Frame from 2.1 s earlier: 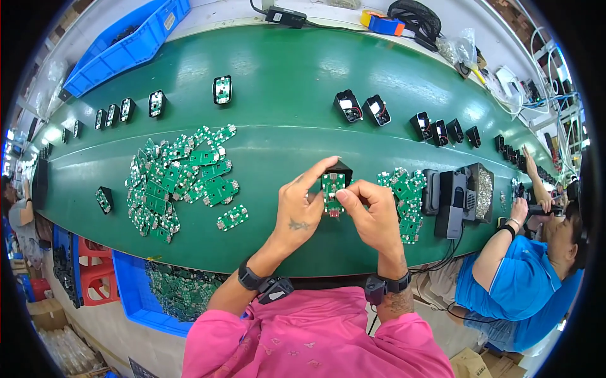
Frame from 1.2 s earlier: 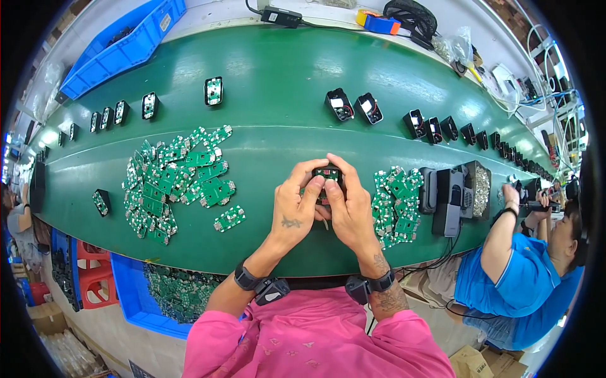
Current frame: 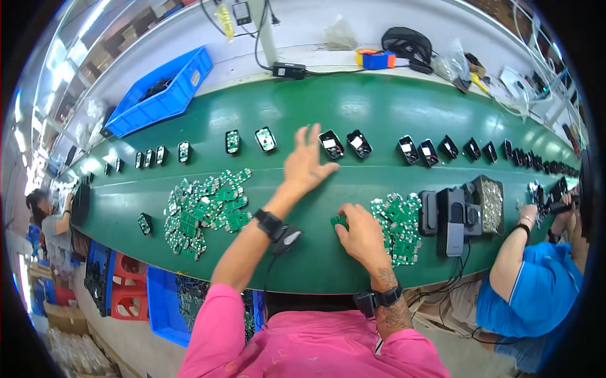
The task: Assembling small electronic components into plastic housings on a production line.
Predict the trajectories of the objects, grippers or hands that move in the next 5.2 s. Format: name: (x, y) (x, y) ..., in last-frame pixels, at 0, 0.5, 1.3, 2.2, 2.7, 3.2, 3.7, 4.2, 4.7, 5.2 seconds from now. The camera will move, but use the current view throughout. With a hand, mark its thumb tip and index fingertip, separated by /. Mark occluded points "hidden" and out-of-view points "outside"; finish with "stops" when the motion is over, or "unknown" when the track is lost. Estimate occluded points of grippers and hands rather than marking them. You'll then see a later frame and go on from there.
black plastic housing: (330, 145) (315, 163) (314, 209) (322, 209) (326, 215) (332, 221) (326, 216) (328, 219) (315, 217) (316, 223)
green circuit board: (339, 223) (344, 208) (321, 225) (320, 220) (319, 226) (324, 229) (319, 225) (323, 227) (316, 229) (315, 238)
left hand: (332, 162)/(314, 127) (318, 168)/(320, 154) (320, 233)/(328, 220) (321, 228)/(317, 198) (326, 233)/(321, 204) (328, 233)/(325, 207) (326, 231)/(322, 204) (326, 234)/(324, 209) (313, 238)/(308, 212) (311, 246)/(315, 219)
right hand: (340, 225)/(344, 210) (351, 213)/(348, 204) (330, 222)/(329, 218) (328, 225)/(326, 214) (324, 223)/(329, 219) (330, 226)/(328, 223) (329, 223)/(329, 218) (329, 230)/(331, 225) (327, 240)/(329, 240) (326, 249)/(330, 246)

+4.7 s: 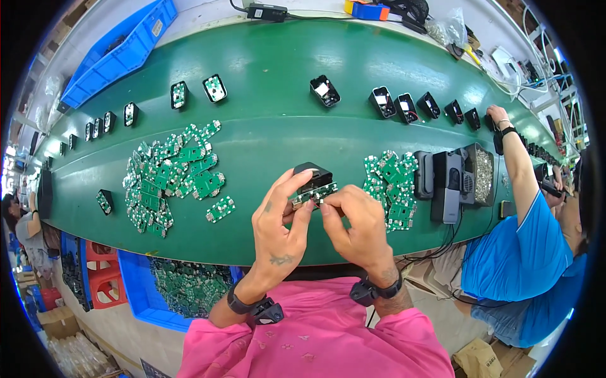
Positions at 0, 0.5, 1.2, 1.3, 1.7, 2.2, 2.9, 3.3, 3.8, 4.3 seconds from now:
black plastic housing: (313, 179) (313, 187) (314, 188) (310, 187) (314, 186) (307, 187) (301, 191) (306, 199) (317, 193) (309, 196)
green circuit board: (314, 194) (303, 202) (307, 203) (302, 202) (306, 203) (307, 201) (298, 208) (308, 219) (306, 220) (306, 212)
left hand: (308, 204)/(304, 172) (307, 214)/(315, 181) (308, 214)/(308, 178) (306, 211)/(305, 177) (305, 210)/(310, 178) (302, 216)/(314, 183) (307, 221)/(300, 177) (312, 221)/(314, 185) (302, 206)/(315, 180) (292, 209)/(300, 180)
right hand: (326, 207)/(329, 206) (327, 217)/(332, 214) (328, 207)/(331, 206) (327, 207)/(330, 205) (328, 212)/(331, 211) (324, 214)/(328, 214) (318, 213)/(325, 213) (330, 193)/(332, 210) (322, 216)/(332, 220) (314, 205)/(314, 218)

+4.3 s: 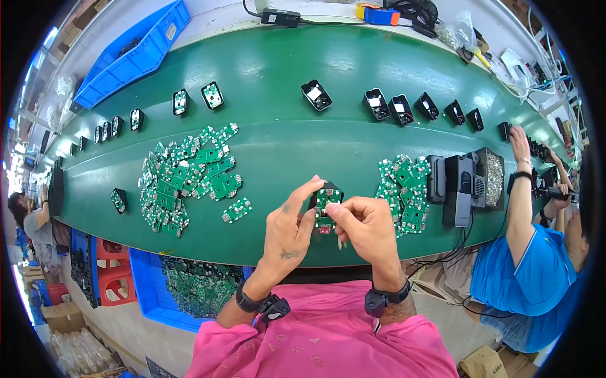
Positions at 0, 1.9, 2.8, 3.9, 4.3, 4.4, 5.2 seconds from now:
black plastic housing: (327, 197) (259, 87) stops
green circuit board: (327, 210) (257, 87) stops
black plastic housing: (316, 95) (316, 95) (374, 213) (343, 197) (314, 201) (311, 203) (314, 208)
green circuit board: hidden (403, 178) (379, 183) (352, 200) (352, 195) (352, 196) (331, 222)
left hand: (309, 211)/(317, 182) (303, 108)/(277, 74) (381, 226)/(365, 205) (337, 218)/(339, 179) (301, 195)/(318, 196) (307, 202)/(320, 201) (319, 221)/(324, 213)
right hand: (330, 206)/(330, 220) (401, 183)/(409, 168) (389, 191)/(393, 170) (357, 208)/(359, 197) (357, 211)/(363, 194) (357, 212)/(362, 195) (339, 221)/(336, 212)

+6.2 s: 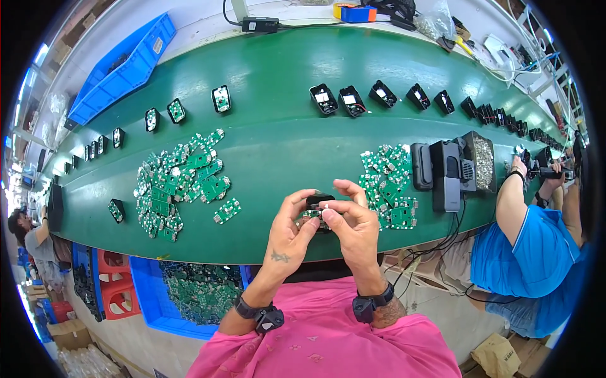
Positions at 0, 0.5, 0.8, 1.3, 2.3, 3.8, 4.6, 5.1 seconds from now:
black plastic housing: (320, 204) (311, 198) (311, 201) (311, 204) (304, 199) (306, 207) (255, 117) (240, 95)
green circuit board: (317, 215) (317, 214) (314, 217) (310, 220) (307, 212) (306, 212) (253, 117) (240, 94)
left hand: (317, 220)/(314, 192) (309, 219)/(296, 187) (305, 220)/(293, 184) (302, 225)/(294, 187) (301, 223)/(294, 186) (302, 212)/(302, 190) (248, 116)/(248, 105) (261, 95)/(244, 74)
right hand: (323, 216)/(321, 204) (326, 224)/(331, 223) (322, 227)/(325, 226) (322, 231)/(326, 231) (314, 215)/(320, 215) (318, 212)/(322, 197) (310, 193)/(315, 174) (382, 195)/(389, 181)

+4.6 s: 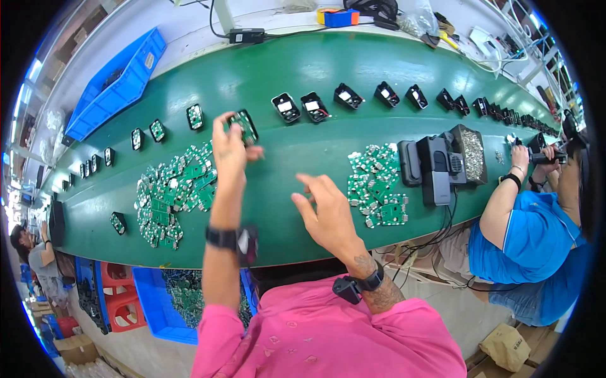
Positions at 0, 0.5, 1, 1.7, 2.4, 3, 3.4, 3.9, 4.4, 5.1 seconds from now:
black plastic housing: (243, 128) (228, 107) stops
green circuit board: (241, 128) (228, 106) stops
black plastic housing: (286, 108) (286, 108) (294, 111) (297, 195) (302, 194) (291, 187) (289, 189) (292, 192) (290, 191) (300, 194)
green circuit board: hidden (376, 185) (385, 185) (307, 209) (307, 210) (302, 203) (300, 208) (300, 212) (299, 203) (316, 217)
left hand: (238, 126)/(237, 116) (249, 106)/(232, 86) (294, 126)/(288, 105) (303, 212)/(309, 205) (306, 215)/(301, 188) (297, 213)/(285, 186) (292, 214)/(286, 189) (293, 219)/(293, 192) (293, 210)/(284, 184) (306, 216)/(310, 188)
right hand: (300, 196)/(303, 178) (371, 193)/(377, 179) (395, 176)/(385, 178) (321, 203)/(323, 195) (313, 211)/(314, 198) (310, 212)/(310, 207) (310, 216)/(312, 214) (308, 221)/(312, 218) (313, 205)/(318, 205) (321, 211)/(328, 221)

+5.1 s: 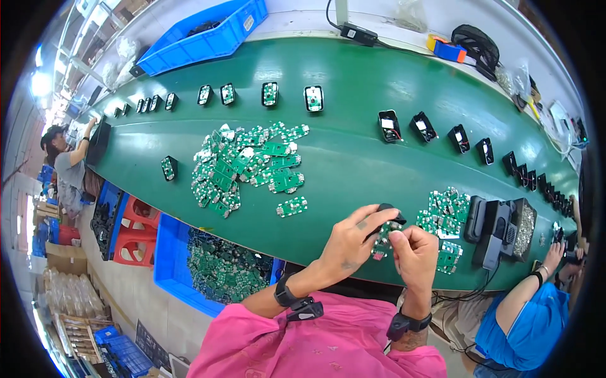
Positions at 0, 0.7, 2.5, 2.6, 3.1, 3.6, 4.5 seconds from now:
black plastic housing: (389, 215) (383, 220) (249, 96) (252, 92) (246, 97) stops
green circuit board: (384, 239) (382, 224) hidden hidden hidden hidden hidden
black plastic housing: (389, 126) (389, 126) (389, 126) (389, 126) (389, 121) (381, 186) (370, 219)
green circuit board: hidden hidden hidden hidden (436, 236) (425, 229) (381, 268)
left hand: (374, 235)/(391, 211) (380, 223)/(380, 202) (264, 93)/(267, 84) (268, 93)/(270, 83) (371, 135)/(363, 98) (370, 209)/(379, 194) (366, 238)/(375, 230)
right hand: (391, 235)/(393, 247) (386, 225)/(391, 222) (345, 228)/(350, 210) (357, 241)/(361, 226) (421, 240)/(435, 230) (421, 234)/(433, 218) (385, 258)/(385, 248)

